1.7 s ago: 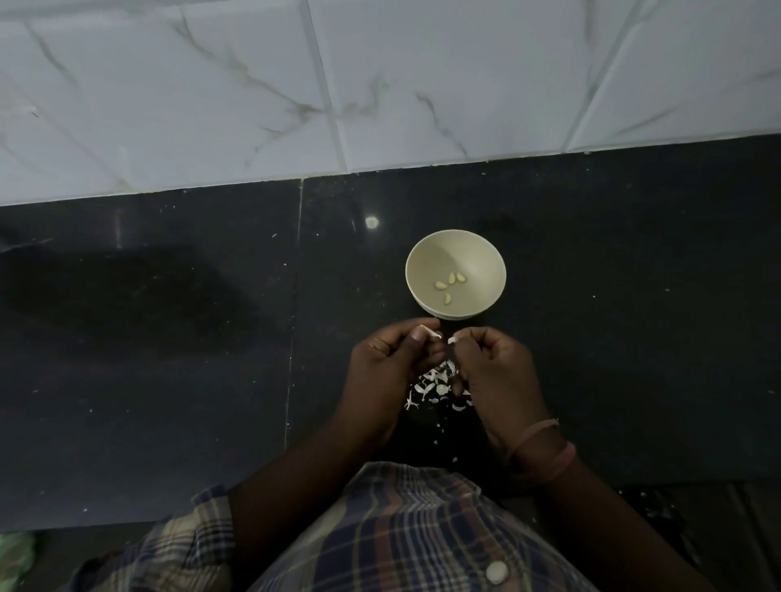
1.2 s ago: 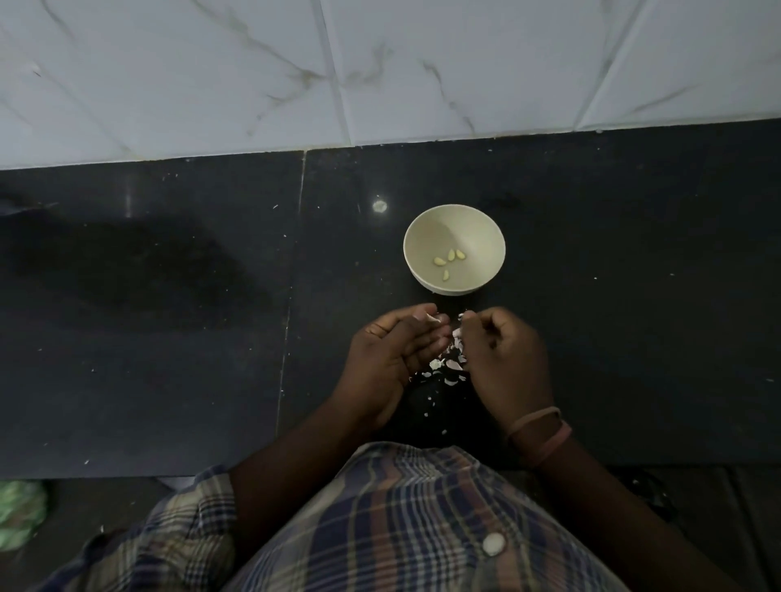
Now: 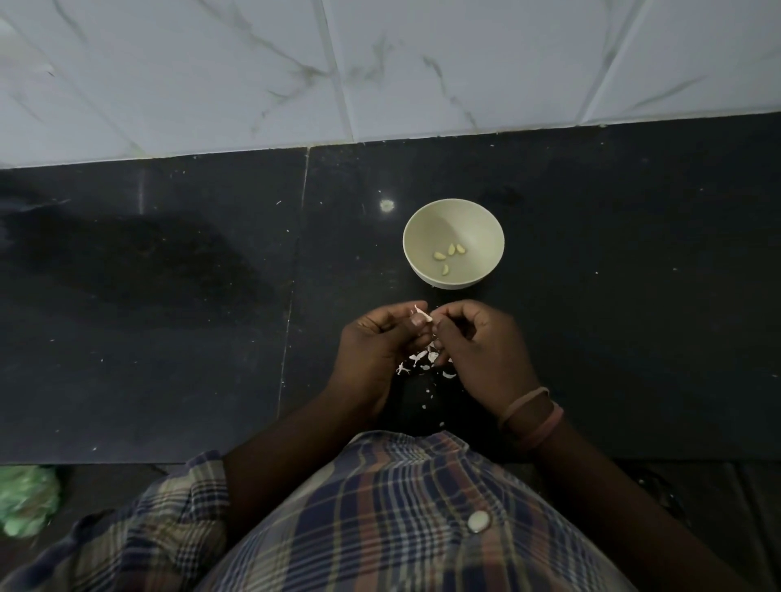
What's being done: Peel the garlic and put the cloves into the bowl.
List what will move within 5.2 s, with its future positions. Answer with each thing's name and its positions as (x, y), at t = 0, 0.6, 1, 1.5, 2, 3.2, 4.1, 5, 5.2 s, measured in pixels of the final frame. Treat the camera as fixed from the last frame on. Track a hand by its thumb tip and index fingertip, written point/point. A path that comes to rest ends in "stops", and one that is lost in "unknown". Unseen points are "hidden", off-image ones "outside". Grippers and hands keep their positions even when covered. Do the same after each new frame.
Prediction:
small white garlic clove: (423, 314) (430, 312) (432, 316) (429, 317) (436, 329) (416, 332) (423, 331) stops
left hand: (421, 321)/(426, 308) (426, 318)/(432, 308) (427, 323)/(434, 316) (426, 324)/(431, 315) (432, 334)/(435, 319) (408, 336)/(416, 323) (414, 332)/(431, 336) (415, 325)/(427, 324) (417, 331)/(431, 329)
right hand: (439, 320)/(432, 323) (439, 321)/(437, 328) (436, 331)/(436, 335) (445, 327)/(438, 328) (446, 333)/(442, 341) (440, 334)/(432, 327) (434, 334)/(423, 336) stops

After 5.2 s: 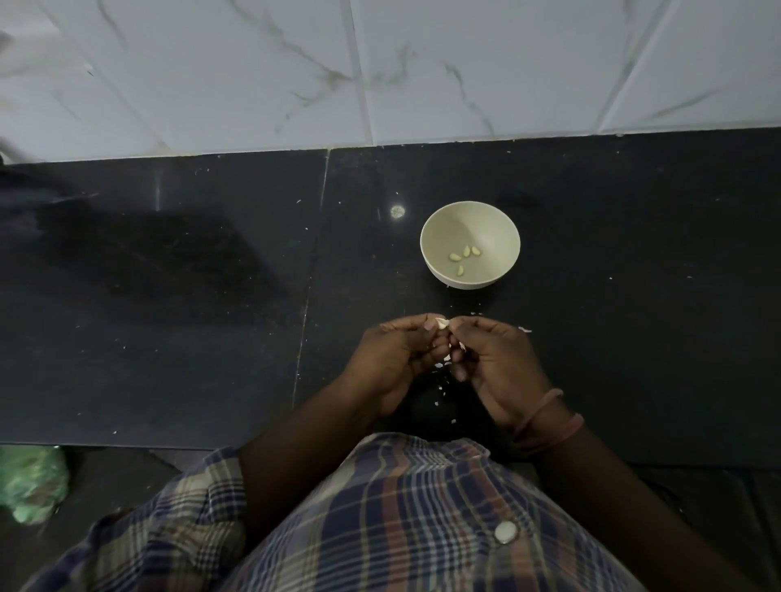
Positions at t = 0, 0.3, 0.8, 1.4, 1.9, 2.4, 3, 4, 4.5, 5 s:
small white garlic clove: (442, 322) (444, 323) (439, 319) (431, 306) (440, 308) (441, 313) (443, 320) stops
left hand: (433, 327)/(448, 325) (435, 328)/(445, 319) (436, 324)/(446, 314) (429, 317)/(430, 304) (434, 317)/(439, 304) (434, 319)/(438, 309) (437, 324)/(439, 332) (438, 324)/(437, 332) (425, 317)/(429, 325) (422, 334)/(433, 321)
right hand: (451, 324)/(445, 330) (456, 324)/(449, 329) (462, 314)/(455, 319) (449, 318)/(444, 304) (448, 313)/(446, 310) (448, 315)/(447, 315) (447, 323)/(451, 319) (448, 326)/(444, 315) (450, 324)/(448, 314) (459, 319)/(452, 314)

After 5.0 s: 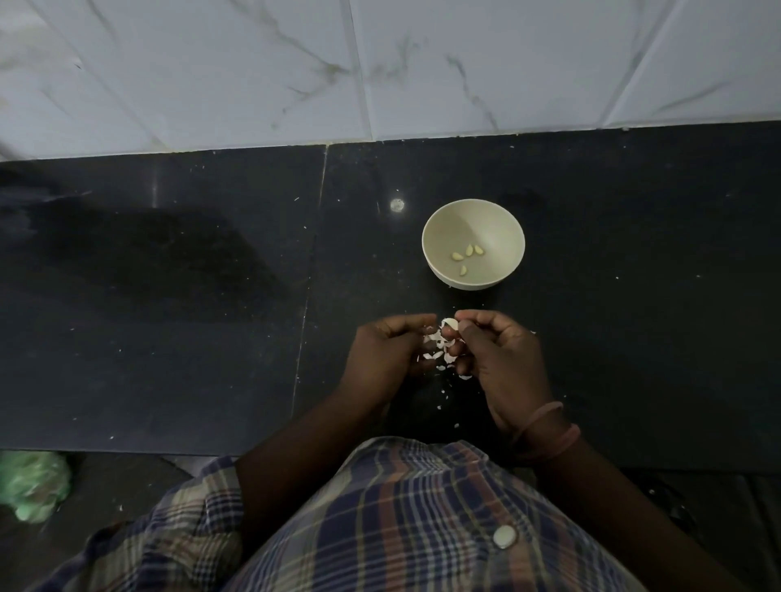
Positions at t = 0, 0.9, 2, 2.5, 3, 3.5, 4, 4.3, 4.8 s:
small white garlic clove: (450, 323) (440, 321) (450, 321) (448, 320) (446, 322) (432, 316) (415, 321) (414, 318) (415, 314)
left hand: (425, 338)/(436, 324) (435, 328)/(442, 326) (444, 325)/(450, 321) (446, 331)/(450, 323) (442, 331)/(453, 325) (431, 321)/(440, 314) (419, 319)/(422, 321) (420, 317)/(422, 319) (419, 315)/(435, 315)
right hand: (463, 323)/(456, 318) (456, 329)/(452, 320) (453, 335)/(458, 331) (450, 336)/(458, 337) (473, 330)/(468, 323) (477, 336)/(466, 312) (461, 337)/(471, 308) (456, 334)/(459, 311) (434, 345)/(435, 323)

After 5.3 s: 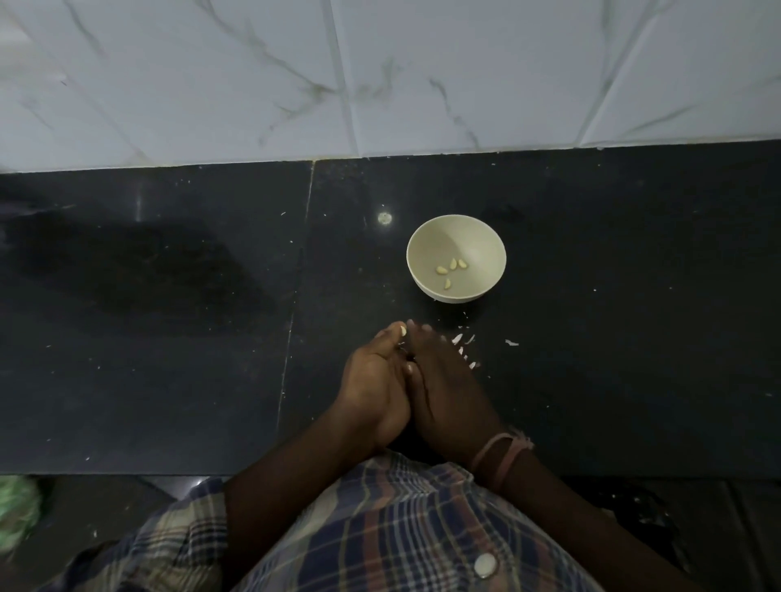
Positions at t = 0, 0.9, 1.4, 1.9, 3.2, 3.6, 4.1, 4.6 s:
small white garlic clove: (403, 330) (421, 336) (421, 331) (422, 330) (420, 332) (425, 324) (422, 334) (429, 340)
left hand: (402, 332)/(425, 335) (410, 337)/(422, 339) (415, 337)/(424, 331) (418, 337)/(426, 331) (416, 336)/(428, 333) (422, 347)/(428, 331) stops
right hand: (410, 360)/(414, 333) (432, 338)/(428, 314) (436, 336)/(430, 329) (428, 339)/(430, 336) (433, 340)/(428, 321) (435, 331)/(431, 323) (429, 344)/(431, 338) (436, 348)/(438, 347)

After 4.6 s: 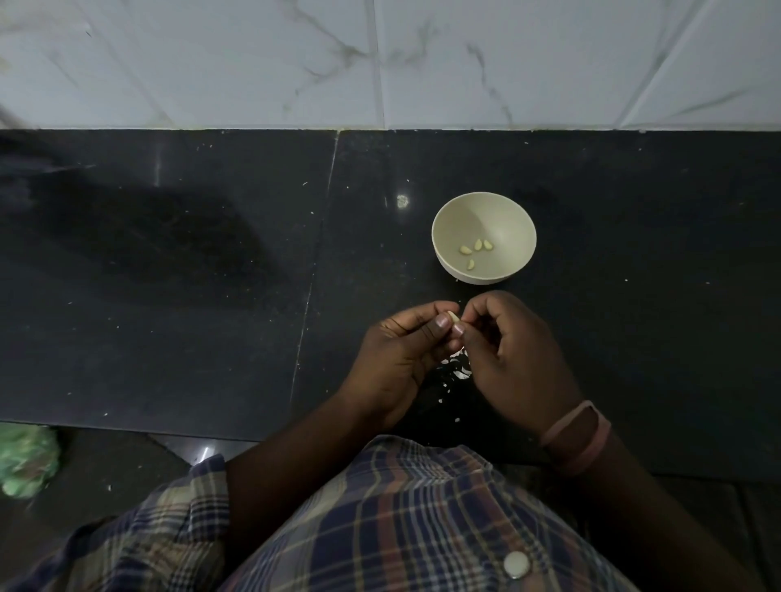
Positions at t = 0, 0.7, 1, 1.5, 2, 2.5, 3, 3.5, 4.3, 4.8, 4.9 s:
small white garlic clove: (454, 317) (455, 311) (458, 310) (455, 299) (446, 290) (442, 289) (442, 299) (449, 304) (451, 293) stops
left hand: (443, 323)/(454, 311) (445, 317)/(458, 312) (448, 315)/(462, 310) (451, 312)/(455, 301) (446, 298)/(456, 280) (440, 297)/(443, 281) (440, 310)/(446, 292) (446, 314)/(454, 301) (443, 300)/(457, 291) (451, 301)/(467, 289) (451, 301)/(466, 289)
right hand: (461, 326)/(464, 325) (464, 316)/(467, 316) (468, 317)/(467, 317) (467, 304)/(467, 308) (451, 295)/(453, 301) (459, 277)/(452, 290) (481, 315)/(467, 294) (459, 307)/(459, 301) (455, 296)/(459, 296) (460, 303)/(460, 307) (462, 302)/(459, 304)

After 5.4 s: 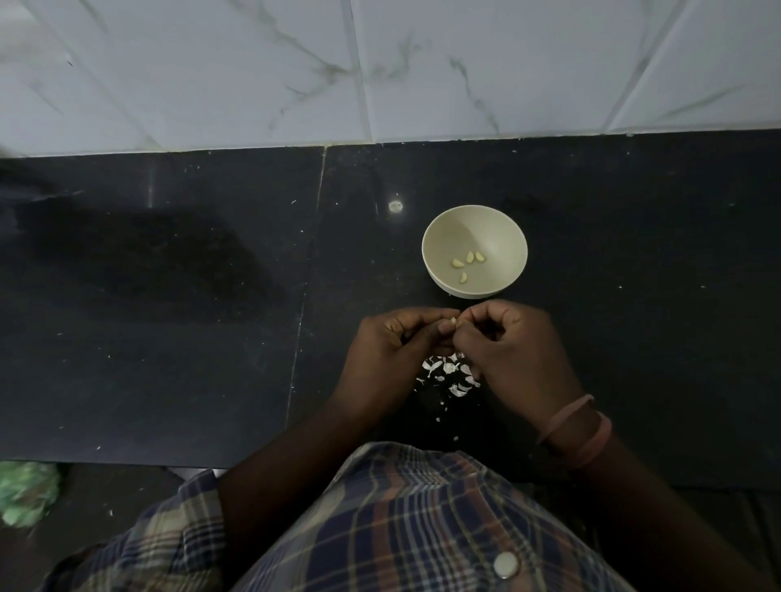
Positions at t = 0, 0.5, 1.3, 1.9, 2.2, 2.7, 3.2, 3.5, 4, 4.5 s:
small white garlic clove: (454, 321) (451, 318) (448, 318) (434, 315) (437, 320) (445, 322) (449, 330) (453, 330) (445, 321) (443, 318)
left hand: (446, 325)/(459, 315) (448, 332)/(461, 315) (438, 328)/(445, 312) (427, 322)/(436, 315) (429, 322)/(439, 318) (437, 327)/(445, 315) (438, 335)/(450, 323) (442, 333)/(456, 321) (443, 334)/(451, 311) (437, 326)/(442, 307)
right hand: (455, 323)/(455, 334) (455, 322)/(458, 332) (478, 333)/(469, 324) (464, 336)/(455, 312) (453, 324)/(449, 322) (455, 328)/(453, 329) (457, 338)/(456, 340) (459, 339)/(460, 340) (474, 321)/(468, 326) (464, 329)/(464, 317)

